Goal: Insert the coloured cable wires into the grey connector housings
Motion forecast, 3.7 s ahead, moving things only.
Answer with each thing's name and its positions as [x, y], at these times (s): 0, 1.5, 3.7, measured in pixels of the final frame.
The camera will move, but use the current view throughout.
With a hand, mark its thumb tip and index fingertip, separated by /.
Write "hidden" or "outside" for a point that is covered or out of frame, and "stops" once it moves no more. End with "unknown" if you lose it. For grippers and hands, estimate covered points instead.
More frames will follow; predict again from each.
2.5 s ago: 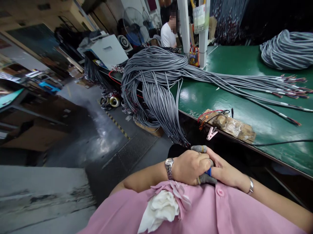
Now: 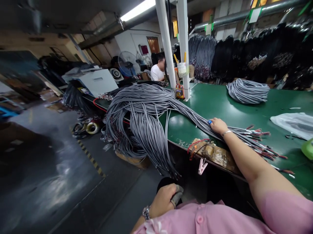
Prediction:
bundle of grey cables: [197, 118] [207, 124] [190, 121]
left hand: [180, 195]/[182, 194] [204, 137]/[207, 133] [184, 197]/[179, 203]
right hand: [210, 122]/[209, 121] [255, 130]/[255, 125] [223, 163]/[219, 151]

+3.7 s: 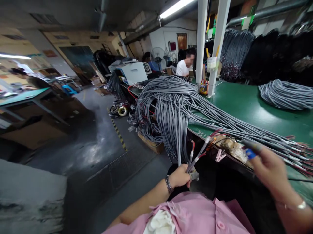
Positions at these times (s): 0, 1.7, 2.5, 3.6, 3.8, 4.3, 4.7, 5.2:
grey cable with coloured wire ends: [191, 165] [189, 159] [190, 179] [199, 188] [197, 184] [194, 169] [200, 176] [200, 177]
left hand: [200, 175]/[194, 180] [196, 166]/[193, 172] [198, 190]/[200, 186] [203, 199]/[203, 198] [200, 190]/[204, 191] [203, 174]/[207, 171] [209, 180]/[208, 181] [211, 183]/[206, 187]
right hand: [246, 153]/[244, 142] [245, 189]/[219, 178] [195, 183]/[190, 176] [213, 179]/[211, 179] [214, 184]/[212, 183] [206, 179]/[204, 181] [214, 171]/[213, 172] [204, 173]/[207, 176]

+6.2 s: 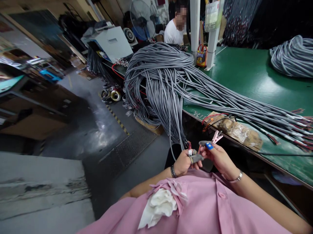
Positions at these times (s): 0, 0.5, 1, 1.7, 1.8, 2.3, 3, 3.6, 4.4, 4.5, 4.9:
grey cable with coloured wire ends: [190, 153] [190, 155] [187, 154] [193, 156] [194, 157] [188, 155] [189, 156] [186, 154] [185, 152] stops
left hand: [202, 156]/[200, 163] [202, 156]/[200, 161] [199, 154]/[201, 162] [203, 158]/[201, 165] [204, 159]/[201, 167] [199, 155]/[200, 163] [200, 155]/[200, 164] [198, 154]/[198, 162] [195, 150]/[198, 154] [195, 150]/[198, 154] [195, 151]/[196, 158]
right hand: [207, 146]/[202, 149] [202, 151]/[203, 153] [201, 151]/[202, 153] [200, 152]/[201, 154] [199, 153]/[200, 154] [203, 151]/[202, 153] [201, 153]/[201, 154] [201, 152]/[200, 151] [202, 154]/[203, 156] stops

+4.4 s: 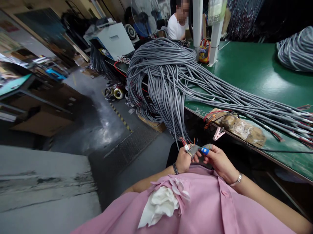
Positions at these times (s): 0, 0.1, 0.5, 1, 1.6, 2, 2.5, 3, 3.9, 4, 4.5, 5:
grey cable with coloured wire ends: [187, 148] [187, 147] [186, 147] [185, 148] [187, 149] [187, 150] [190, 151] [191, 150] [197, 153] [196, 151] [202, 140] [205, 138]
left hand: [197, 146]/[199, 150] [197, 146]/[199, 150] [196, 147]/[198, 154] [196, 147]/[197, 154] [199, 150]/[199, 157] [199, 151]/[199, 159] [201, 153]/[200, 160] [203, 152]/[200, 160] [207, 159]/[202, 166] [207, 157]/[202, 164] [211, 150]/[210, 154] [212, 145]/[212, 150]
right hand: [203, 150]/[205, 152] [203, 149]/[205, 152] [203, 148]/[204, 150] [204, 151]/[205, 146] [204, 150]/[201, 147] [204, 152]/[204, 153] [202, 151]/[204, 153] [210, 147]/[207, 144] [207, 151]/[208, 152] [212, 146]/[209, 148] [226, 132]/[215, 137] [226, 129]/[214, 133]

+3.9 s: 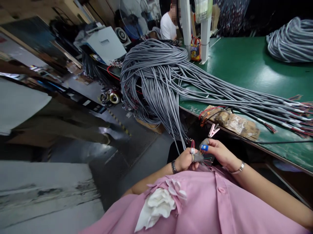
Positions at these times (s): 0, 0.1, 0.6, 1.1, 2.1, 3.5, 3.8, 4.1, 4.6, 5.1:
grey cable with coloured wire ends: [193, 151] [192, 149] [197, 138] [200, 135] [196, 141] [197, 141] [198, 141] [198, 141] [195, 143] [196, 139]
left hand: [203, 156]/[199, 164] [203, 154]/[199, 162] [206, 147]/[206, 151] [207, 142]/[208, 147] [209, 143]/[208, 150] [209, 142]/[210, 150] [210, 143]/[210, 150] [210, 143]/[210, 151] [208, 144]/[208, 152] [209, 141]/[210, 149]
right hand: [202, 148]/[204, 150] [207, 143]/[205, 145] [220, 128]/[210, 134] [219, 125]/[209, 130] [219, 126]/[212, 131] [221, 126]/[210, 132] [220, 125]/[211, 128] [221, 125]/[210, 128] [222, 125]/[212, 129] [220, 127]/[214, 133]

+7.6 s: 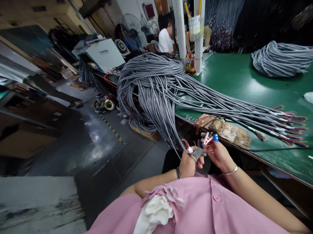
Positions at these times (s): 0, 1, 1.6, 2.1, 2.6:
grey cable with coloured wire ends: [190, 150] [190, 156] [191, 159] [190, 159] [187, 156]
left hand: [200, 148]/[201, 157] [200, 155]/[200, 162] [202, 158]/[201, 166] [201, 158]/[201, 168] [198, 155]/[198, 164]
right hand: [215, 135]/[205, 140] [210, 148]/[204, 152] [203, 155]/[201, 156] [200, 155]/[200, 157] [201, 154]/[201, 155]

